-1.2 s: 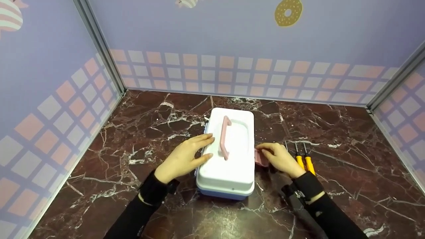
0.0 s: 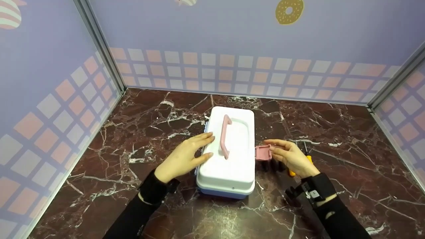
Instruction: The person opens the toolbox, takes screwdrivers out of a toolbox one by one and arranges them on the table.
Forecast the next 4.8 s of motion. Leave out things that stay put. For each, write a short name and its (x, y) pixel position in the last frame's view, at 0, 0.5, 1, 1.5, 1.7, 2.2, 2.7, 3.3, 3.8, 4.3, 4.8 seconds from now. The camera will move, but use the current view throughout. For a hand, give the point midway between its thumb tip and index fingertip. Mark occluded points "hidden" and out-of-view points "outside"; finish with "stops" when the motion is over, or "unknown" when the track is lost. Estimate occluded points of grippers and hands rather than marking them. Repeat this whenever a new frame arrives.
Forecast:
right hand: (264, 143) (262, 144) (258, 144) (253, 144) (253, 144) (252, 145) (251, 145) (250, 146) (250, 146) (253, 141) (255, 140)

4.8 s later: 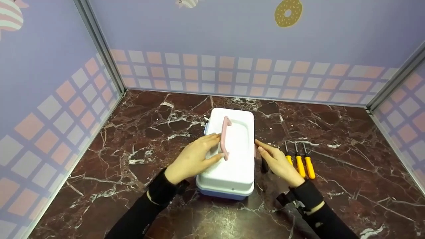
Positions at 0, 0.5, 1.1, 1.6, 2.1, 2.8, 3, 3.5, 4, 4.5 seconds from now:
white and blue toolbox with pink handle and latch: (227, 153) (227, 153) (228, 153) (227, 153) (225, 152) (220, 146) (218, 144) (212, 142) (210, 141) (202, 132)
left hand: (221, 144) (235, 159) (239, 165) (239, 167) (232, 167) (207, 159) (199, 155) (190, 154) (184, 148) (169, 134)
right hand: (255, 141) (259, 132) (253, 113) (246, 112) (246, 114) (249, 119) (249, 121) (248, 127) (249, 137) (240, 142)

